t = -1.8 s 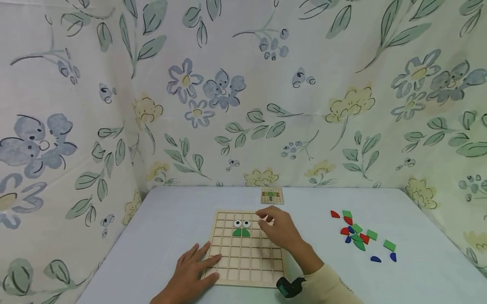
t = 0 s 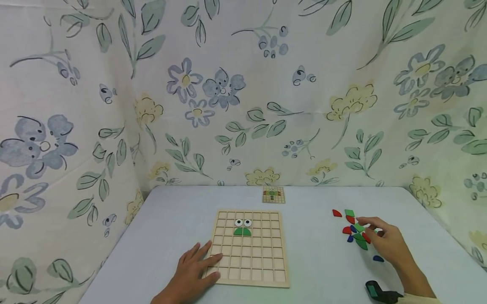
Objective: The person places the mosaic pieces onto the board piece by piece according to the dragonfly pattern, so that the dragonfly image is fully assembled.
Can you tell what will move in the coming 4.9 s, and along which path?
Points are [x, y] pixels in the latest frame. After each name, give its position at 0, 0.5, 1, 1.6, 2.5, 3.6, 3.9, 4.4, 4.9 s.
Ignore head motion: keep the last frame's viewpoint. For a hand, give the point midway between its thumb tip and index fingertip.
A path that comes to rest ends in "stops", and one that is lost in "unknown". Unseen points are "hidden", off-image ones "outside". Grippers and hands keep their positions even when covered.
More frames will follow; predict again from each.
green quarter-circle tile: [358, 236] [358, 236] [358, 236] [350, 238] [350, 235] [313, 216] [283, 220] [253, 225] [242, 231]
right hand: [362, 224] [363, 237] [362, 237] [351, 240] [353, 240] [316, 221] [285, 224] [255, 228] [242, 234]

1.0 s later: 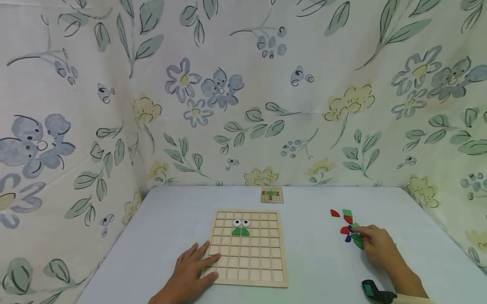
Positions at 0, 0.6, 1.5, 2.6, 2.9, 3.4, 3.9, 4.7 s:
green quarter-circle tile: [355, 236] [348, 238] [348, 234] [311, 216] [281, 220] [251, 224] [240, 231] [235, 239]
right hand: [360, 237] [348, 240] [351, 240] [314, 221] [283, 224] [253, 228] [240, 234] [236, 242]

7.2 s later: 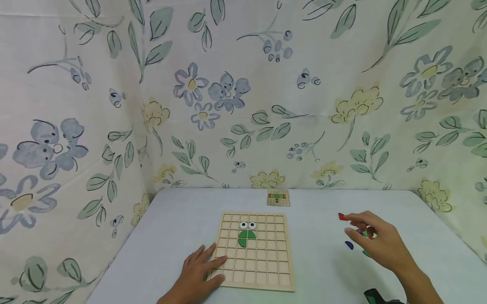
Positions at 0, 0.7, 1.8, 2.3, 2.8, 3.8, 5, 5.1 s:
green quarter-circle tile: [366, 253] [366, 253] [366, 252] [365, 253] [361, 243] [299, 226] [254, 237] [252, 238]
right hand: [346, 226] [369, 247] [363, 255] [361, 255] [365, 241] [302, 222] [255, 233] [254, 234]

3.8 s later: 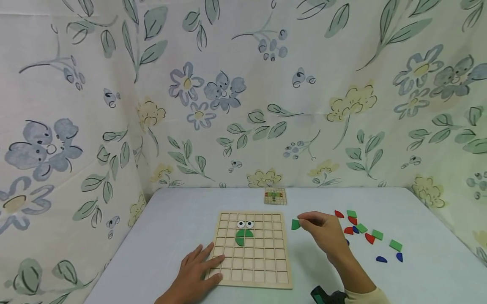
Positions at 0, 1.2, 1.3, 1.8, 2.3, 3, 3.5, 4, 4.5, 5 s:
green quarter-circle tile: [295, 224] [251, 236] [249, 237] [247, 241] stops
right hand: [299, 219] [252, 232] [251, 233] [249, 237] [250, 238] [252, 237] [265, 219] [314, 198] [348, 189] [356, 200]

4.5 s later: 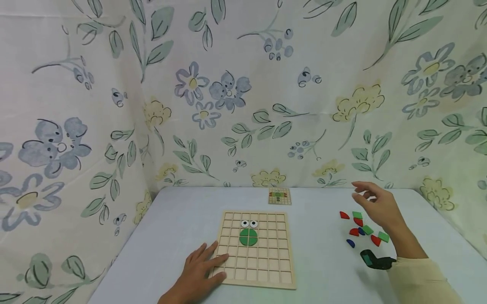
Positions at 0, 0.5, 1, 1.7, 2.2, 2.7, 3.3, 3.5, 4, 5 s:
right hand: [354, 190] [362, 201] [363, 215] [363, 218] [362, 219] [360, 218] [360, 221] stops

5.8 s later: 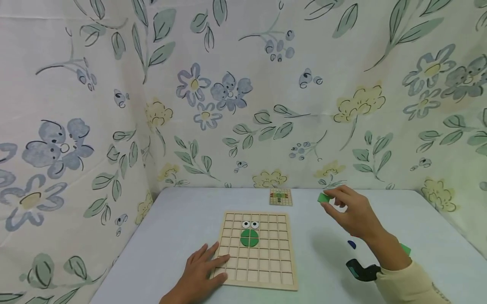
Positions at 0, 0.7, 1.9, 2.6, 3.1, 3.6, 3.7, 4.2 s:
green square tile: [323, 198] [267, 210] [236, 227] [235, 231] stops
right hand: [323, 202] [266, 214] [233, 230] [234, 234] [233, 230] [256, 215] [264, 214] [303, 216]

